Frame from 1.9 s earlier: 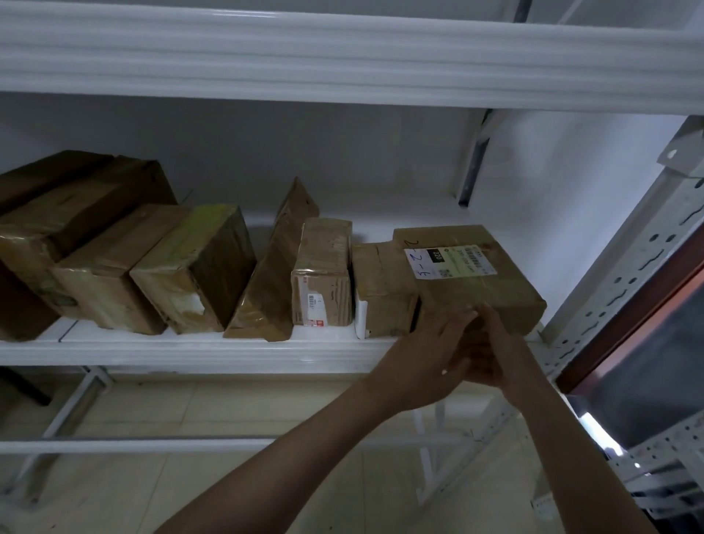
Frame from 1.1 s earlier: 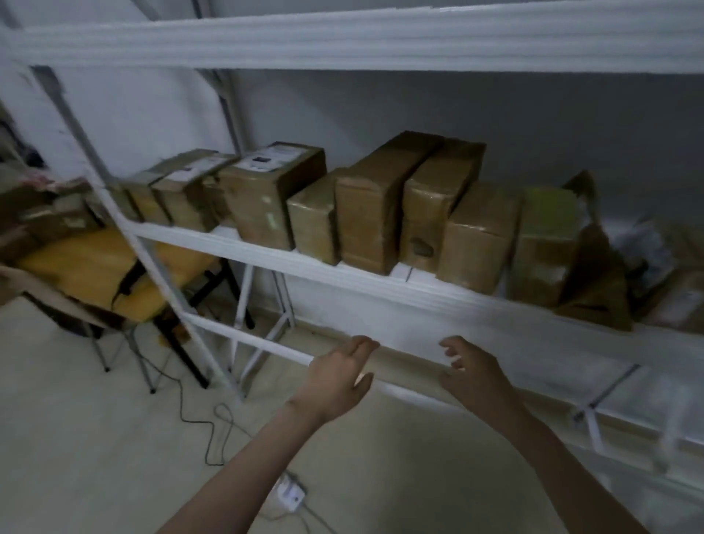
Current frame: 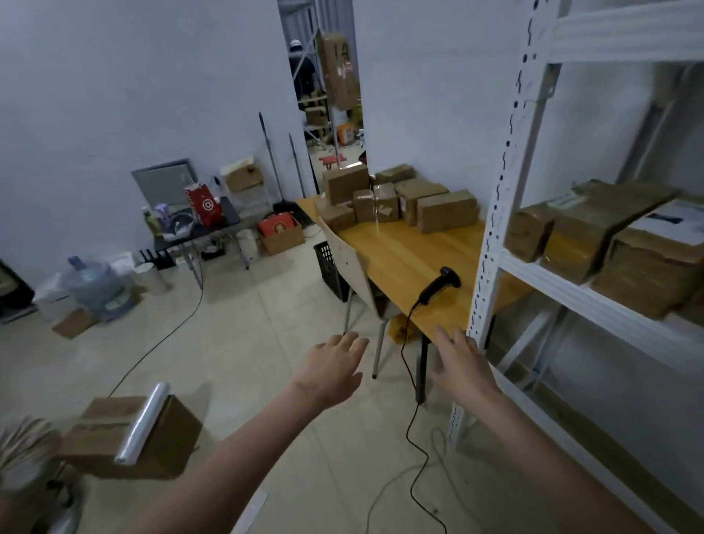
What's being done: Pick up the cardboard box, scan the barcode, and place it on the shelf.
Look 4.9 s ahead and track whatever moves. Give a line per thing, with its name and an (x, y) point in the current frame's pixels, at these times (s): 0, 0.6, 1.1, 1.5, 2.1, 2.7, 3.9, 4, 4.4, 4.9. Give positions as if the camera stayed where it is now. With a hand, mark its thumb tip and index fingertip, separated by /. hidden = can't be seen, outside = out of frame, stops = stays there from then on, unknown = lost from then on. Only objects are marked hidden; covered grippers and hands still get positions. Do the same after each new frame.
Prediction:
wide flat cardboard box with white label: (345, 183) (345, 183) (345, 183) (345, 183) (348, 178) (355, 184) (374, 217) (378, 223) (404, 235) (425, 224)
left hand: (364, 367)/(368, 333) (347, 249)/(354, 228) (324, 202)/(332, 188) (334, 184)/(338, 175) (339, 180)/(338, 166) (339, 189)/(341, 172) (366, 180)/(388, 176) (367, 188)/(391, 186) (380, 200)/(399, 192) (390, 199)/(398, 184)
right hand: (432, 367)/(432, 326) (384, 271)/(392, 246) (349, 234)/(364, 222) (358, 219)/(370, 205) (361, 193)/(371, 182) (341, 169)/(351, 180) (374, 178)/(387, 191) (376, 180)/(393, 193) (403, 190)/(419, 211) (457, 241)/(463, 261)

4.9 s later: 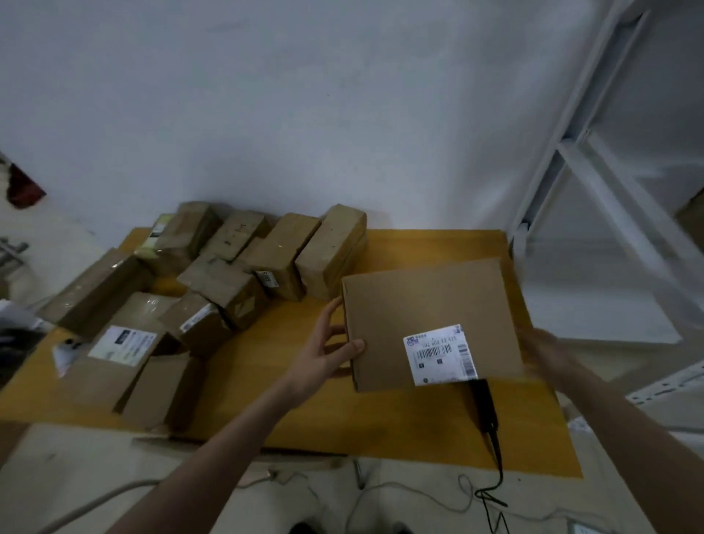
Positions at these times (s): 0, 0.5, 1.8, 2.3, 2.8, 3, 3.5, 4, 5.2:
wide flat cardboard box with white label: (431, 326) (376, 320) (384, 312) (385, 346) (456, 428) outside hidden hidden hidden
black handheld barcode scanner: (484, 403) (480, 381) (501, 387) (475, 372) (481, 382) (483, 386) (489, 397) stops
left hand: (366, 339)/(347, 295) (326, 343)/(298, 304) (345, 331)/(321, 287) (334, 364)/(309, 317) (362, 441)/(344, 360) (404, 530)/(381, 419) unknown
right hand: (498, 319)/(505, 334) (465, 383)/(474, 379) (485, 396)/(489, 397) (465, 379)/(469, 384) (558, 383)/(509, 380) outside/(614, 487) unknown

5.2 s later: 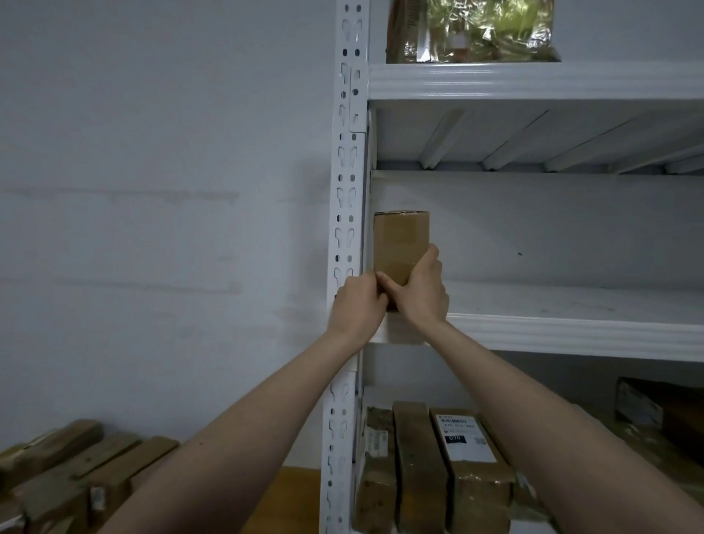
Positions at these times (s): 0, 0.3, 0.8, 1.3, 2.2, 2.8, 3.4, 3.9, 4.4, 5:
taped cardboard box with 070 label: (166, 473) (166, 473) (166, 473) (166, 473) (175, 457) (189, 460) (192, 485) (180, 524) outside outside
left hand: (377, 292)/(377, 292) (376, 298)/(370, 300) (245, 440)/(240, 418) (68, 524)/(62, 508) (133, 483)/(146, 466) (141, 494)/(155, 478) (154, 480)/(162, 469) (138, 526)/(148, 510) outside outside
right hand: (377, 270)/(425, 248) (380, 279)/(427, 260) (273, 400)/(294, 357) (151, 483)/(183, 439) (151, 471)/(175, 466) (165, 477)/(206, 462) (200, 483)/(218, 486) (190, 527)/(213, 518) outside outside

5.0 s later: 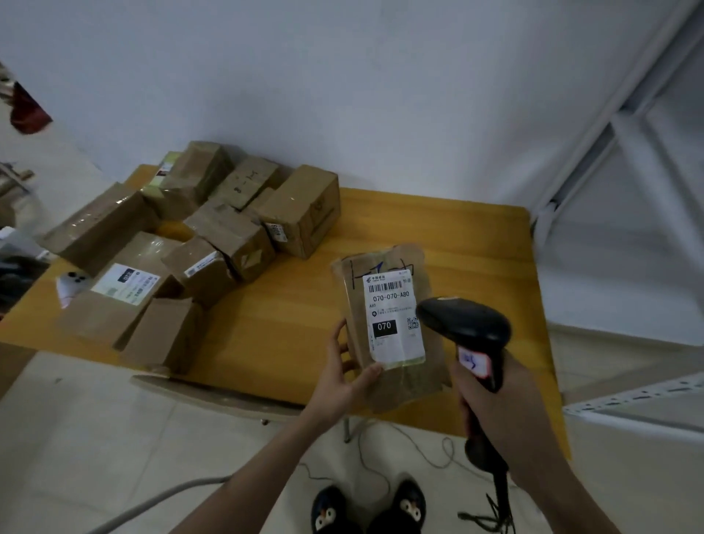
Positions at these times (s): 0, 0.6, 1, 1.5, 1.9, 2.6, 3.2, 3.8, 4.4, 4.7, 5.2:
taped cardboard box with 070 label: (393, 327) (407, 322) (408, 318) (421, 325) (445, 370) outside hidden hidden hidden hidden hidden
black handheld barcode scanner: (476, 358) (466, 337) (501, 352) stops
left hand: (388, 365)/(349, 313) (395, 357)/(364, 304) (401, 353)/(362, 308) (418, 365)/(370, 315) (433, 425)/(388, 348) outside unknown
right hand: (451, 370)/(463, 385) (440, 347)/(446, 353) (488, 356)/(493, 364) (492, 340)/(520, 336) (484, 359)/(493, 313) outside unknown

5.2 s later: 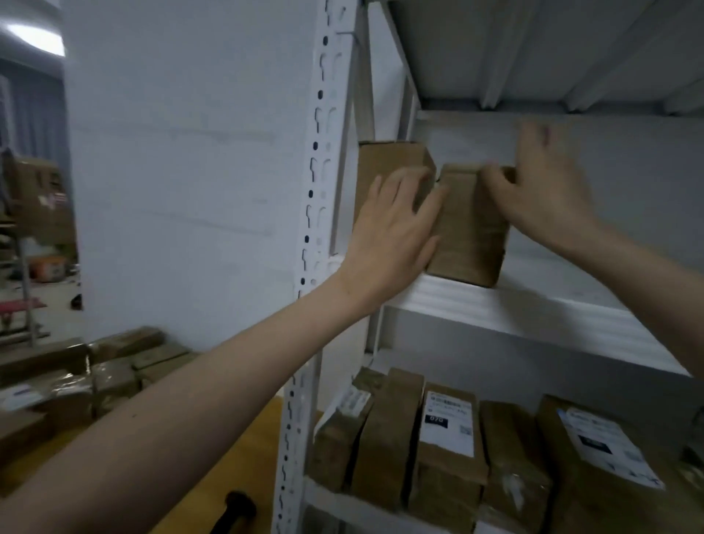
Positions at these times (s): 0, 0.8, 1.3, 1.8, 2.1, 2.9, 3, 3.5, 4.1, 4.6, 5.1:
cardboard box with purple-marked label: (179, 379) (179, 379) (179, 379) (179, 379) (179, 379) (193, 376) (196, 377) (199, 381) (202, 416) (198, 418) (180, 415)
black handheld barcode scanner: (233, 512) (233, 512) (233, 512) (233, 512) (233, 512) (233, 512) (233, 512) (233, 512) (233, 512) (227, 520) (210, 503)
left hand: (430, 238)/(433, 195) (127, 526)/(141, 484) outside (37, 455)/(58, 432) (97, 391)/(109, 374) (159, 370)/(172, 362) (161, 369)/(174, 364) (166, 369)/(179, 364) (160, 391)/(182, 390) (157, 408)/(173, 397) (135, 410)/(149, 396)
right hand: (484, 164)/(509, 134) (224, 461)/(233, 415) (84, 533)/(120, 488) (125, 470)/(151, 447) (146, 412)/(167, 393) (176, 362)/(206, 370) (181, 365)/(213, 373) (183, 357)/(212, 376) (197, 399)/(213, 413) (214, 521)/outside (206, 517)/(202, 514)

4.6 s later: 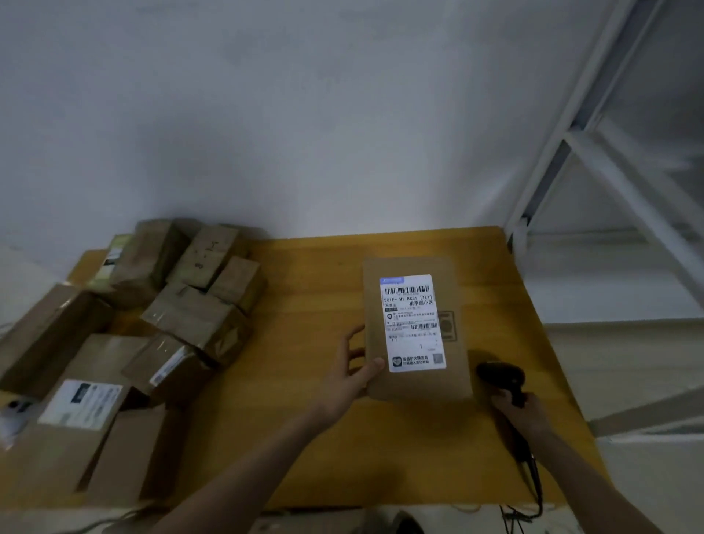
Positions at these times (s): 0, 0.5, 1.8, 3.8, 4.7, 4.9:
cardboard box with purple-marked label: (416, 328) (393, 339) (279, 523) outside hidden hidden
black handheld barcode scanner: (508, 396) (516, 405) outside outside hidden hidden
left hand: (385, 359)/(368, 324) (363, 380)/(339, 343) outside outside/(629, 421) unknown
right hand: (492, 404)/(507, 413) (504, 414)/(509, 419) outside outside unknown

